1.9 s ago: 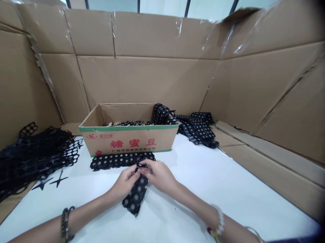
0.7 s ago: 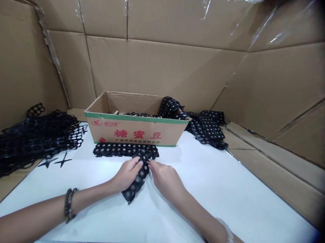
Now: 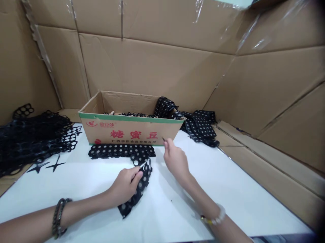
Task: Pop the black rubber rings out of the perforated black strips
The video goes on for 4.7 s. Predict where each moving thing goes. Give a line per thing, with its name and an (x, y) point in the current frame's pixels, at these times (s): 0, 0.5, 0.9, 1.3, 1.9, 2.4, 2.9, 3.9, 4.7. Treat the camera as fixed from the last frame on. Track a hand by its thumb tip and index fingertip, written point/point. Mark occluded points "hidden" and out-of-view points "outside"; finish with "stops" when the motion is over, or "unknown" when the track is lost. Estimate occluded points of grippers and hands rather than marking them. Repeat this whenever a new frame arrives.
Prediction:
black perforated rubber strip: (140, 184) (135, 177) (136, 181) (138, 187) (136, 178) (135, 180) (136, 184) (138, 174) (139, 176)
left hand: (140, 169)/(135, 178) (141, 162)/(142, 165) (143, 165)/(140, 172) (143, 172)/(141, 181) (139, 164)/(139, 170) (139, 166)/(138, 173) (138, 168)/(139, 174) (139, 166)/(139, 172) (138, 168)/(133, 178)
right hand: (162, 149)/(160, 150) (151, 164)/(147, 165) (157, 172)/(151, 171) (153, 169)/(149, 166) (152, 166)/(149, 166) (153, 172)/(146, 170) (150, 171)/(143, 168) (151, 164)/(149, 167) (157, 167)/(151, 164)

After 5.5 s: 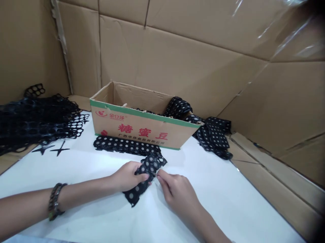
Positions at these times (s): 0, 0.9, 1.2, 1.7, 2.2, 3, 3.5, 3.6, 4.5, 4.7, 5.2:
black perforated rubber strip: (145, 177) (145, 170) (147, 167) (142, 174) (158, 206) (143, 164) (145, 170) (146, 169) (144, 171) (144, 173) (140, 176)
left hand: (150, 176)/(150, 179) (142, 175)/(142, 182) (143, 172)/(142, 179) (143, 168)/(142, 169) (159, 213)/(145, 211) (152, 160)/(149, 162) (151, 160)/(150, 166) (151, 160)/(149, 165) (144, 158)/(145, 161) (142, 160)/(144, 162) (141, 164)/(141, 165)
right hand: (160, 178)/(160, 184) (153, 179)/(146, 170) (157, 174)/(150, 169) (177, 156)/(174, 159) (164, 156)/(164, 154) (152, 151)/(150, 147) (151, 157)/(153, 165) (154, 153)/(154, 159) (154, 163)/(149, 163) (158, 170)/(149, 166) (152, 172)/(143, 167)

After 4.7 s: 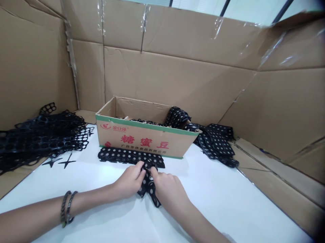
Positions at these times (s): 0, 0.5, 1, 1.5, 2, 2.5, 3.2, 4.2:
black perforated rubber strip: (148, 183) (143, 186) (143, 187) (143, 183) (141, 186) (144, 179) (143, 181) (145, 178)
left hand: (145, 170)/(147, 171) (144, 173)/(144, 175) (146, 174)/(146, 173) (144, 167)/(145, 164) (143, 174)/(146, 168) (145, 166)/(144, 164) (147, 167)/(140, 177) (147, 167)/(145, 174)
right hand: (162, 180)/(153, 176) (155, 182)/(147, 177) (153, 182)/(146, 178) (151, 175)/(148, 174) (150, 180)/(145, 177) (159, 173)/(154, 171) (153, 174)/(148, 161) (156, 171)/(152, 163)

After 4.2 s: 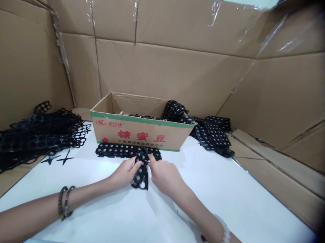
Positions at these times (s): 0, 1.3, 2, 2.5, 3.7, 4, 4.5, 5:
left hand: (143, 160)/(142, 167) (141, 157)/(138, 163) (137, 162)/(134, 171) (141, 156)/(138, 165) (139, 161)/(135, 172) (140, 169)/(138, 176) (140, 159)/(136, 168) (140, 161)/(140, 165)
right hand: (152, 164)/(149, 156) (148, 161)/(147, 162) (145, 166)/(141, 150) (150, 156)/(145, 153) (148, 168)/(142, 158) (150, 176)/(143, 158) (161, 161)/(159, 144) (147, 168)/(140, 151)

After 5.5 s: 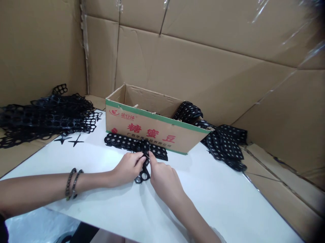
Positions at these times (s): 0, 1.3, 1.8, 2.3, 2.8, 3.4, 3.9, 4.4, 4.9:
right hand: (157, 169)/(150, 152) (153, 157)/(149, 150) (154, 167)/(148, 159) (164, 159)/(159, 159) (153, 164)/(151, 171) (157, 172)/(150, 167) (157, 173)/(150, 166) (158, 167)/(154, 166) (161, 154)/(163, 164)

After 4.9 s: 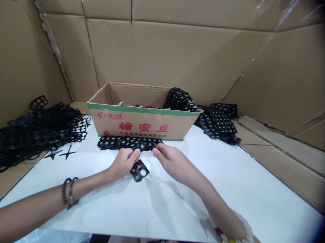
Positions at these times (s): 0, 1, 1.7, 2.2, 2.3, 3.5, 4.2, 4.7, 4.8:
black perforated rubber strip: (138, 166) (211, 127) (151, 162) (150, 164) (150, 164) (147, 167) (147, 168) (148, 163) (148, 163)
left hand: (140, 150)/(133, 164) (215, 71)/(206, 93) (145, 139)/(141, 147) (146, 143)/(144, 148) (146, 143)/(143, 148) (141, 147)/(140, 156) (141, 154)/(142, 160) (141, 142)/(142, 143) (142, 142)/(142, 145)
right hand: (154, 148)/(158, 157) (220, 124)/(218, 133) (153, 146)/(150, 148) (152, 149)/(149, 147) (152, 149)/(149, 146) (150, 152)/(147, 149) (151, 154)/(146, 150) (148, 147)/(148, 149) (149, 147)/(149, 148)

